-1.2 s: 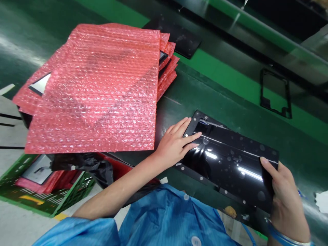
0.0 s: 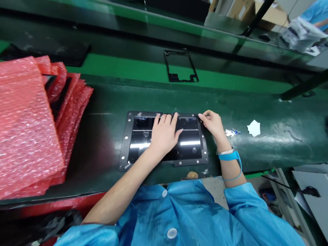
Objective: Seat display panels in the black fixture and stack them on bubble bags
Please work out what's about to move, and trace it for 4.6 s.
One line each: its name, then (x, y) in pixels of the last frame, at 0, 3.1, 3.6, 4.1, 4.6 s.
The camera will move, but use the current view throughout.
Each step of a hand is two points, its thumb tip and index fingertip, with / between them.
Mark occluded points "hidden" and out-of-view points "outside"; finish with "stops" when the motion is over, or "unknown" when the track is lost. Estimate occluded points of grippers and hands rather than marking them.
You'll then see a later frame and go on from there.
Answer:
glossy black display panel: (167, 139) (168, 69) stops
glossy black display panel: hidden outside (9, 119) outside (131, 143)
thin black plastic frame: (181, 66) (161, 147) (186, 135) stops
left hand: (182, 128)/(183, 117) outside outside unknown

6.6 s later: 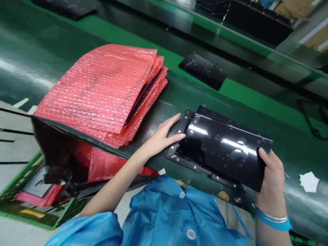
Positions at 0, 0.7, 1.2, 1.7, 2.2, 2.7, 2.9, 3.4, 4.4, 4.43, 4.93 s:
glossy black display panel: (224, 148) (215, 150) (215, 151) (212, 147) (210, 144) (219, 146) (220, 146) (236, 147) (260, 99) (260, 97) (229, 53)
left hand: (185, 136)/(182, 114) (188, 147)/(190, 122) (186, 145)/(191, 132) (186, 142)/(191, 132) (230, 187)/(238, 171) (232, 156)/(234, 143) (230, 137)/(228, 126) (207, 109)/(204, 110) (218, 113)/(207, 114) (218, 112)/(206, 114) (193, 91)/(189, 90)
right hand: (256, 148)/(258, 147) (245, 149)/(247, 148) (245, 149)/(249, 149) (242, 147)/(247, 156) (239, 137)/(252, 144) (244, 134)/(251, 143) (249, 133)/(250, 138) (264, 134)/(252, 143) (266, 124)/(251, 128) (266, 122)/(251, 127) (231, 72)/(226, 80)

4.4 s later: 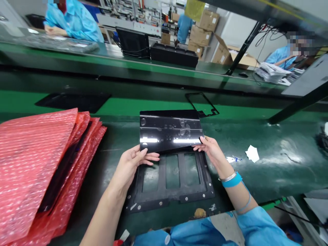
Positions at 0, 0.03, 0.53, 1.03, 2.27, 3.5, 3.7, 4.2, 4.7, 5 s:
glossy black display panel: (171, 130) (169, 129) (144, 99) (113, 110) stops
glossy black display panel: hidden hidden hidden hidden outside (14, 181) outside (132, 198) (166, 189) (147, 174)
thin black plastic frame: (202, 105) (202, 105) (202, 105) (193, 105) (172, 177) (195, 168) stops
left hand: (154, 149)/(151, 150) (153, 148)/(150, 150) (124, 140)/(128, 135) (129, 144)/(131, 138) unknown
right hand: (199, 136)/(197, 140) (198, 134)/(196, 139) (166, 102)/(165, 109) (189, 113)/(191, 110) (195, 195)/(189, 187) (193, 191)/(187, 187) (195, 190)/(189, 187) (187, 184)/(181, 180) (195, 170)/(194, 172) (228, 157)/(226, 160)

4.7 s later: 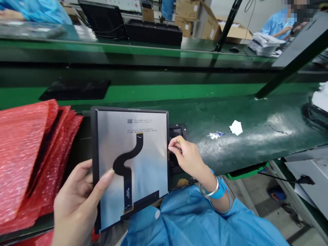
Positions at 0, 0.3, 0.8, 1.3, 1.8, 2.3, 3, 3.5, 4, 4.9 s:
glossy black display panel: (131, 164) (110, 154) (134, 156) (183, 116) (162, 154) (161, 154) (163, 153) (161, 154) (153, 154) (154, 152)
left hand: (117, 171)/(106, 161) (97, 165)/(90, 148) (123, 158)/(118, 147) (95, 163)/(91, 133) (122, 167)/(120, 145) (125, 170)/(126, 151) (127, 170)/(130, 155) (124, 167)/(129, 155) (143, 165)/(146, 152) (165, 137)/(160, 126)
right hand: (169, 147)/(169, 149) (206, 133)/(205, 136) (207, 141)/(208, 132) (197, 134)/(195, 130) (177, 144)/(185, 138) (174, 144)/(181, 138) (175, 143)/(182, 137) (171, 144)/(181, 138) (182, 129)/(193, 134) (204, 153)/(210, 159)

